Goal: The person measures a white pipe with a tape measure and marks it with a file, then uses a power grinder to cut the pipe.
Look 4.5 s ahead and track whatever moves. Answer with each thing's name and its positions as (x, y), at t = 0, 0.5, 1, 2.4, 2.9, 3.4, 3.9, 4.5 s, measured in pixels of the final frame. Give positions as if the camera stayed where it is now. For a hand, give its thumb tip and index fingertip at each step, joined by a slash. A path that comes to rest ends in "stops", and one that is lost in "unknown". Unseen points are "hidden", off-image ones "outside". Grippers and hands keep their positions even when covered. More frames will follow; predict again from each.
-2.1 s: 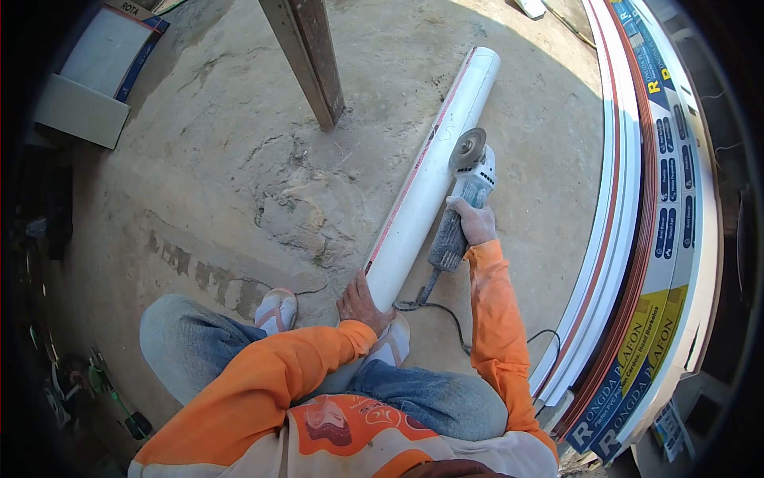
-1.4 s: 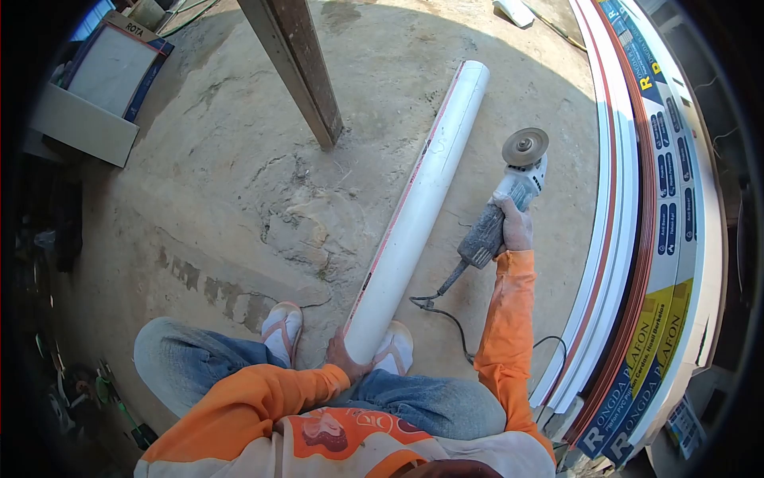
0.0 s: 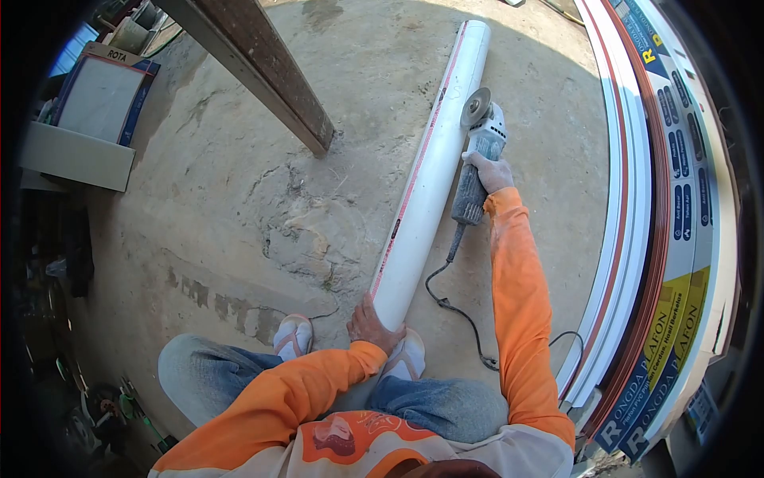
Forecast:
corded angle grinder: (480, 161) (478, 164) (478, 170) (470, 198) (468, 207) (467, 211) (462, 220) (497, 205)
left hand: (402, 324)/(364, 289) (401, 325)/(363, 290) (401, 325)/(363, 290) (400, 325)/(363, 290) (400, 326)/(364, 289) (401, 326)/(363, 289) (400, 327)/(363, 289) (388, 356)/(350, 320)
right hand: (467, 151)/(474, 162) (466, 156)/(471, 166) (464, 162)/(470, 172) (458, 190)/(463, 196) (455, 200)/(458, 206) (453, 206)/(456, 211) (448, 215)/(451, 218) (486, 195)/(487, 196)

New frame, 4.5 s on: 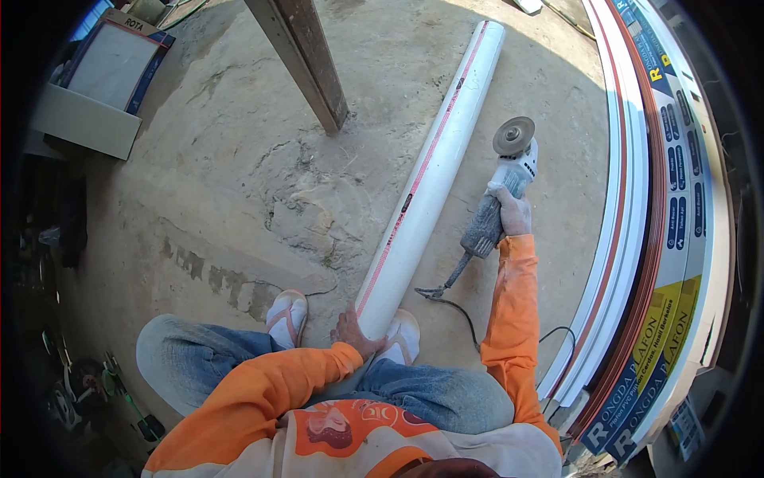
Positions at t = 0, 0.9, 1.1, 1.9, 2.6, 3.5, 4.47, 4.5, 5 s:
white pipe with red stripe: (430, 189) (440, 173) (438, 174) (437, 177) (436, 182) (433, 185) stops
corded angle grinder: (503, 191) (492, 158) (491, 160) (486, 167) (483, 179) (479, 193) (473, 206) (473, 207) (471, 214)
left hand: (384, 337)/(349, 297) (406, 292)/(371, 253) stops
right hand: (494, 181)/(494, 182) (481, 149)/(482, 156) unknown

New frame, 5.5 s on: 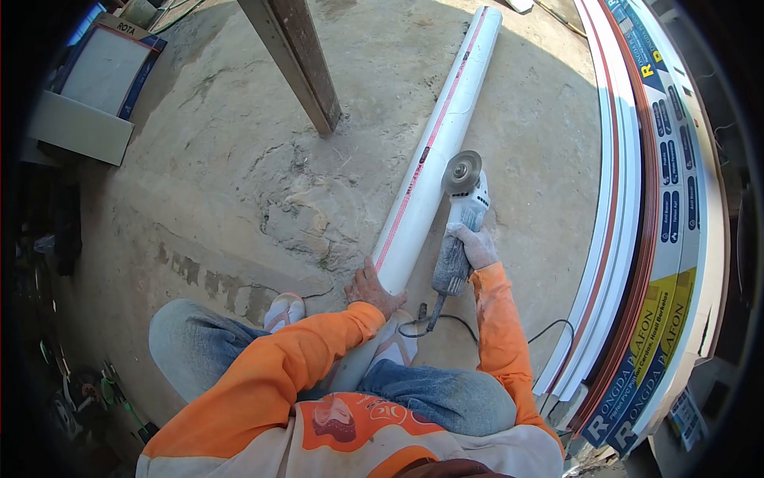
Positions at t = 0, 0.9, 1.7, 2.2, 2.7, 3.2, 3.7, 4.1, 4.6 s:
corded angle grinder: (462, 223) (457, 236) (519, 219) (507, 197) (482, 135) (483, 133) (478, 138) (476, 144) (474, 150)
left hand: (404, 293)/(365, 255) (404, 293)/(365, 255) (377, 351)/(346, 316) (405, 261)/(367, 222) (385, 316)/(348, 281) stops
right hand: (454, 222)/(453, 223) (447, 236)/(448, 234) (515, 214)/(510, 215) (503, 189)/(499, 190) (471, 127)/(471, 135) (472, 125)/(472, 134) (470, 129)/(469, 139) (467, 134)/(467, 144) (464, 142)/(464, 152)

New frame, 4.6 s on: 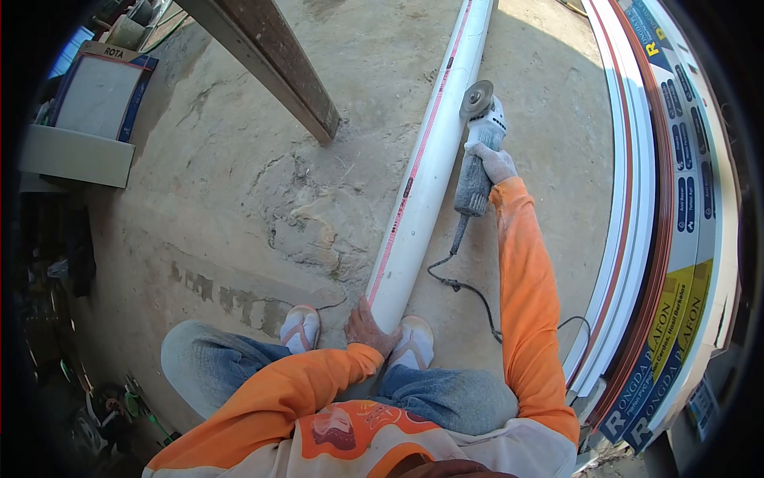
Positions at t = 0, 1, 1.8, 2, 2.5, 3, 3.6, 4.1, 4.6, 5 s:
white pipe with red stripe: (424, 197) (422, 203) (419, 205) (419, 209) (418, 211) (417, 214) (416, 215) (417, 214) (424, 197) (424, 184)
corded angle grinder: (481, 149) (479, 165) (474, 183) (474, 187) (471, 196) (468, 208) (463, 224) (460, 236) (477, 227) (522, 225)
right hand: (470, 142)/(471, 152) (464, 160)/(467, 165) (462, 178)/(466, 183) (462, 181)/(466, 186) (459, 192)/(463, 196) (456, 202)/(457, 207) (451, 222)/(453, 222) (448, 235)/(451, 232) (462, 228)/(464, 222) (517, 218)/(514, 214)

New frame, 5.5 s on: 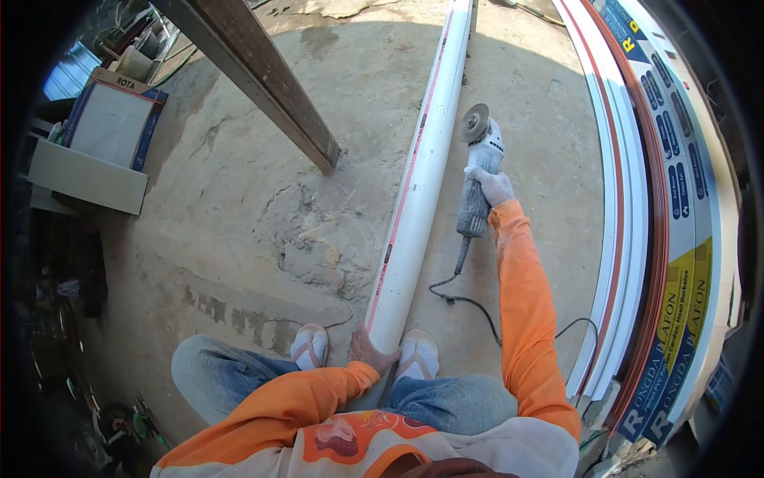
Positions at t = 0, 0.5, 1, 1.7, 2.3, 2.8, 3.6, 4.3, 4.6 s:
white pipe with red stripe: (418, 209) (415, 214) (413, 215) (414, 220) (413, 225) stops
corded angle grinder: (481, 172) (468, 158) (466, 160) (464, 170) (463, 182) (461, 190) (458, 208) (455, 223) (455, 229)
right hand: (470, 167)/(473, 173) (456, 154)/(459, 162) (455, 153)/(457, 162) (452, 163)/(456, 174) (451, 176)/(454, 184) (448, 185)/(453, 191) (447, 204)/(450, 210) (444, 222)/(447, 224) (442, 230)/(448, 228)

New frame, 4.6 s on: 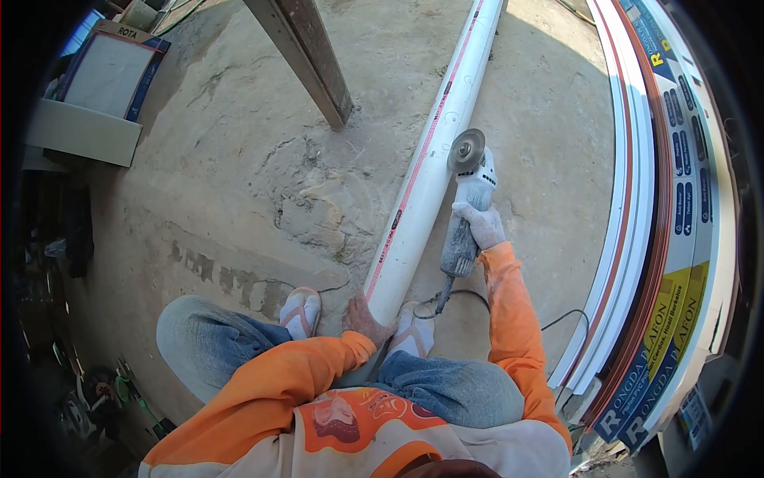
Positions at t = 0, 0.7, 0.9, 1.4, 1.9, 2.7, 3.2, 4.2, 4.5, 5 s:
white pipe with red stripe: (423, 198) (422, 202) (421, 202) (420, 203) (426, 185) (431, 171) (428, 178) (426, 192) stops
corded angle grinder: (470, 203) (464, 220) (463, 226) (460, 236) (466, 235) (529, 217) (492, 141) (485, 139) (485, 142) (483, 152)
right hand: (458, 202)/(462, 200) (452, 219)/(457, 215) (451, 225)/(455, 220) (448, 237)/(453, 232) (454, 236)/(459, 230) (524, 212)/(523, 210) (482, 133)/(484, 141) (475, 132)/(477, 140) (474, 134)/(475, 141) (471, 145)/(473, 152)

